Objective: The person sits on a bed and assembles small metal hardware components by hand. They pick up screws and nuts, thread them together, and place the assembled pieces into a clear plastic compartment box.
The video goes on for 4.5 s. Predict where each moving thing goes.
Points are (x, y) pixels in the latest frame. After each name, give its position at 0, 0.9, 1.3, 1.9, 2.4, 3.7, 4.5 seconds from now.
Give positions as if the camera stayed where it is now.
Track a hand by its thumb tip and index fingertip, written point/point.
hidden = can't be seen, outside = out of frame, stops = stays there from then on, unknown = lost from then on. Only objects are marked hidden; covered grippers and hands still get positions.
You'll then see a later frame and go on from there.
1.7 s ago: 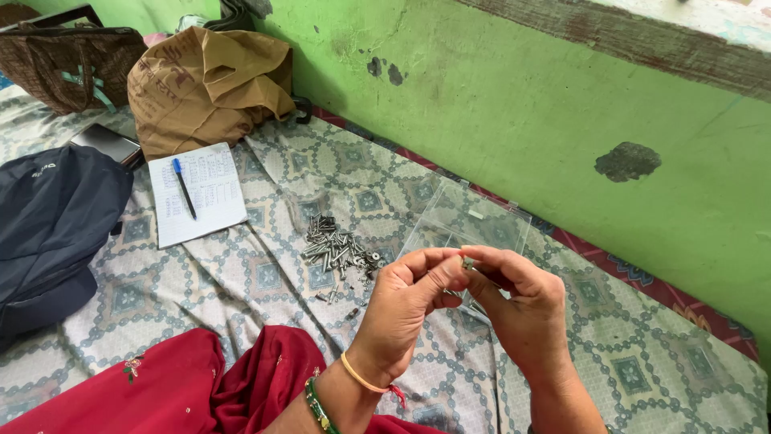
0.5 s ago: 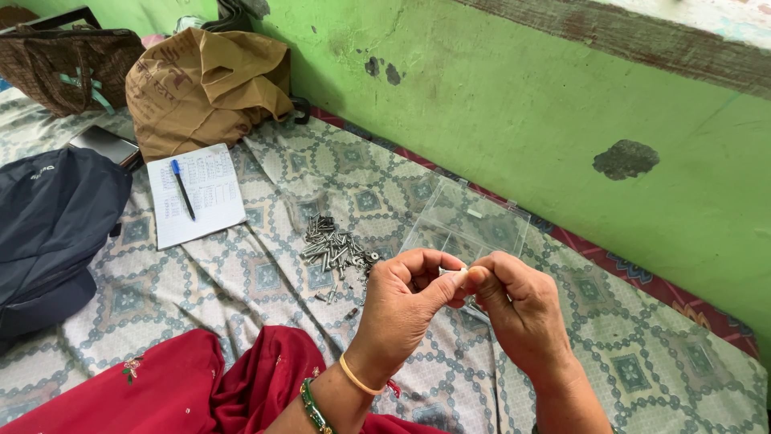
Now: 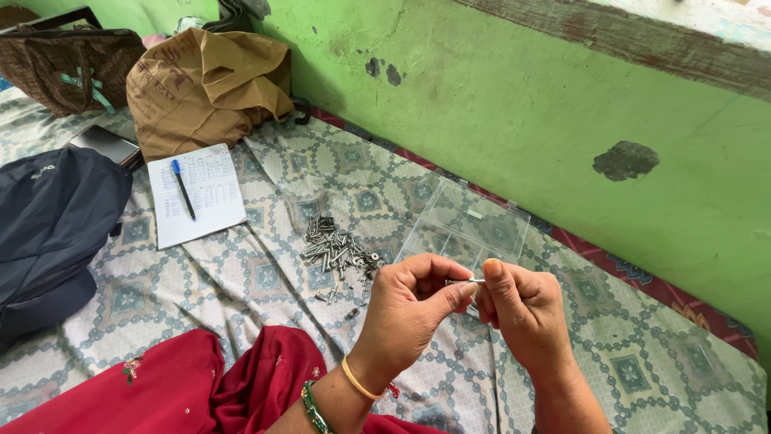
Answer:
left hand: (467, 285)/(470, 277) (453, 266)/(461, 269) (449, 257)/(457, 284) (457, 266)/(461, 280) stops
right hand: (494, 265)/(491, 310) (473, 281)/(468, 269) (472, 284)/(473, 267) (476, 285)/(477, 268) (473, 285)/(472, 268) (476, 273)/(465, 264) (484, 280)/(483, 247)

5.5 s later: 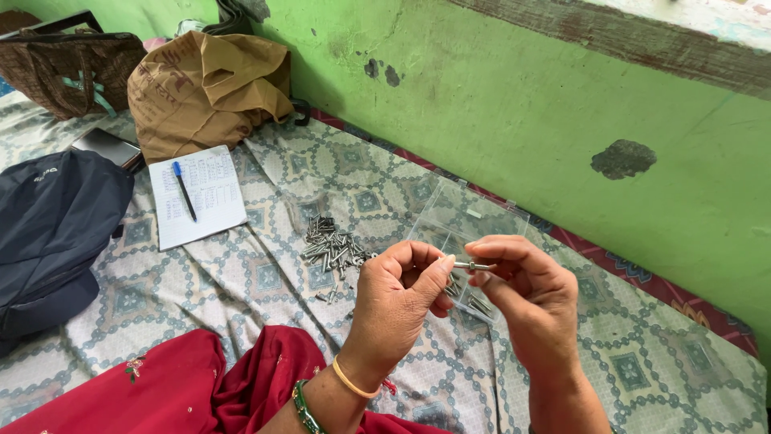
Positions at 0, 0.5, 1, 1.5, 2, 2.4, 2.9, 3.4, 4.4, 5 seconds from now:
right hand: (484, 277)/(480, 252) (507, 257)/(478, 245) (484, 275)/(482, 247) (487, 278)/(488, 244) (486, 278)/(490, 253) (473, 282)/(475, 266) (472, 275)/(465, 261) (472, 274)/(464, 261) (480, 277)/(472, 262) (496, 270)/(485, 254)

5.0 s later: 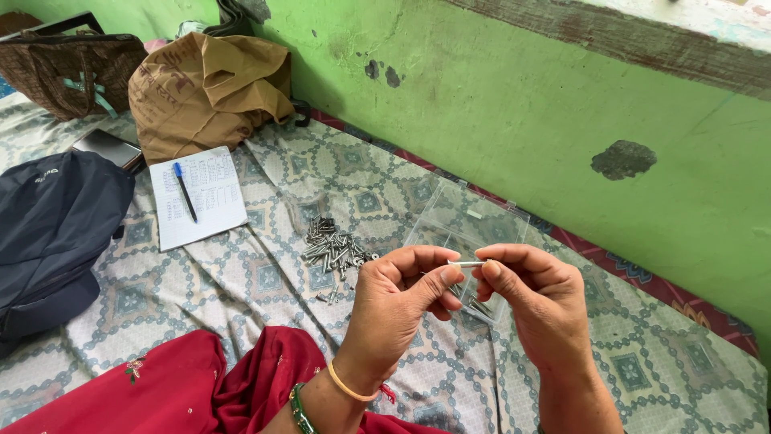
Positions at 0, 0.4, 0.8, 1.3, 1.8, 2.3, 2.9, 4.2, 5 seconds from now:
long silver bolt: (467, 264) (477, 273) (474, 273) (475, 270) (474, 271) (478, 277) (477, 271) stops
right hand: (495, 270)/(484, 253) (525, 253)/(488, 273) (502, 274)/(492, 265) (492, 278)/(490, 257) (528, 261)/(494, 257) (517, 263)/(482, 285) (523, 259)/(488, 283) (523, 264)/(482, 291) (493, 280)/(486, 261)

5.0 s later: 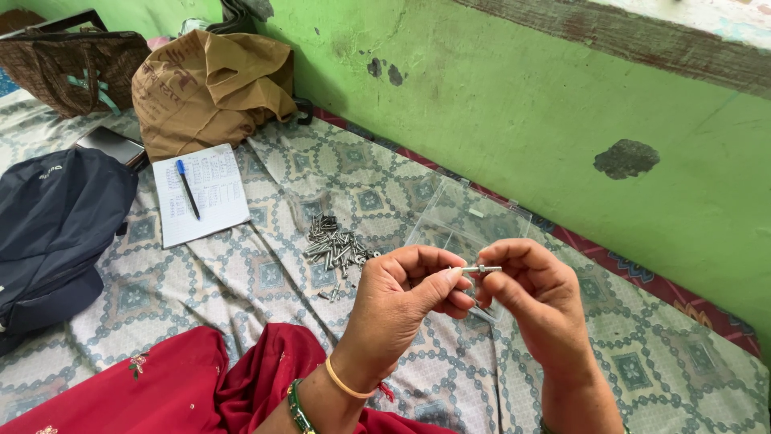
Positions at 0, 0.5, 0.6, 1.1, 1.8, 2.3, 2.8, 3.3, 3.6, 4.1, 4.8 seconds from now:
long silver bolt: (477, 269) (481, 279) (485, 274) (480, 282) (483, 281) (478, 279) (468, 280) (484, 297) (486, 298) (484, 297) (534, 336)
small metal nut: (482, 269) (492, 279) (486, 274) (485, 282) (493, 281) (482, 278) (478, 281) hidden hidden hidden hidden
left hand: (451, 269)/(464, 264) (462, 278)/(474, 276) (457, 273)/(469, 268) (466, 281)/(478, 279) (468, 281)/(481, 276) (467, 280)/(477, 277) (472, 290)/(476, 274) (474, 303)/(485, 282) (492, 305)/(488, 289) (480, 303)/(488, 288) (523, 344)/(526, 333)
right hand: (497, 278)/(489, 259) (511, 264)/(483, 297) (525, 260)/(487, 275) (498, 263)/(481, 284) (511, 269)/(488, 293) (494, 274)/(482, 275) (496, 282)/(480, 274) (474, 307)/(468, 286) (486, 308)/(471, 287) (482, 308)/(473, 292) (538, 352)/(530, 349)

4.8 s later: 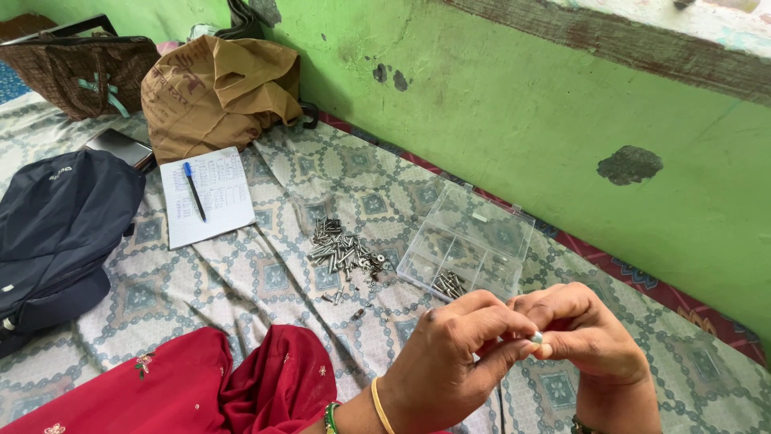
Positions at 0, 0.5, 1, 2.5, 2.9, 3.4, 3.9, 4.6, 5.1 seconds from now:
long silver bolt: (536, 338) (505, 315) (490, 288) hidden hidden hidden hidden hidden hidden
short silver screw: hidden hidden hidden hidden hidden (337, 274) (426, 287) (473, 296) (514, 291)
left hand: (525, 346)/(528, 335) (500, 320)/(501, 310) (421, 283)/(422, 285) (345, 280)/(346, 268) (344, 282)/(346, 279) (332, 281)/(331, 274) (412, 285)/(416, 280) (408, 276)/(401, 264) (361, 268)/(364, 254)
right hand: (540, 354)/(532, 351) (511, 328)/(498, 323) (497, 297)/(487, 293) (470, 302)/(452, 285) (473, 313)/(454, 293) (460, 287)/(450, 273) (445, 285)/(435, 279) (488, 302)/(481, 293) (530, 298)/(526, 287)

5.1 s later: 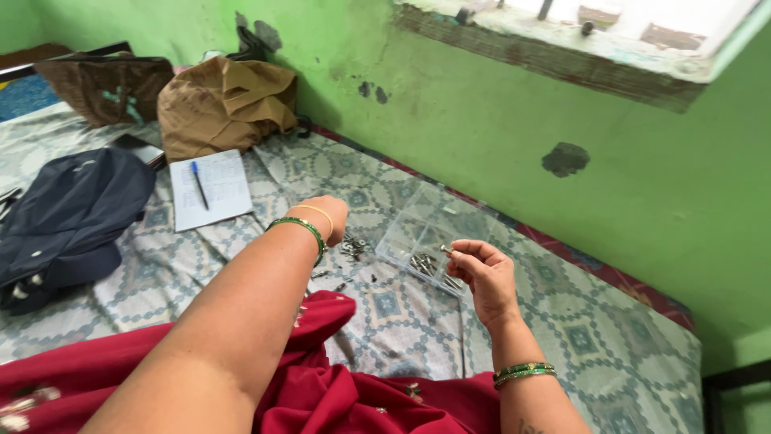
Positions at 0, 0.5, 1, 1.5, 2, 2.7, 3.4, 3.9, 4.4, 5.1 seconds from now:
short silver screw: (446, 250) (478, 239) (461, 237) (457, 206) (437, 198) (430, 225) (437, 226) (442, 230) (435, 219) (424, 218)
left hand: (326, 238)/(330, 230) (405, 285)/(400, 270) (398, 300)/(398, 303) (395, 325)/(387, 315) (427, 358)/(414, 347) (455, 381)/(441, 358) (480, 379)/(465, 342) (452, 315)/(448, 309) (431, 217)/(434, 213) (419, 213)/(421, 215)
right hand: (457, 253)/(455, 246) (488, 242)/(487, 235) (472, 241)/(470, 234) (469, 209)/(467, 205) (451, 198)/(447, 193) (440, 226)/(437, 221) (446, 228)/(443, 224) (452, 231)/(449, 228) (451, 228)/(447, 223) (441, 219)/(433, 219)

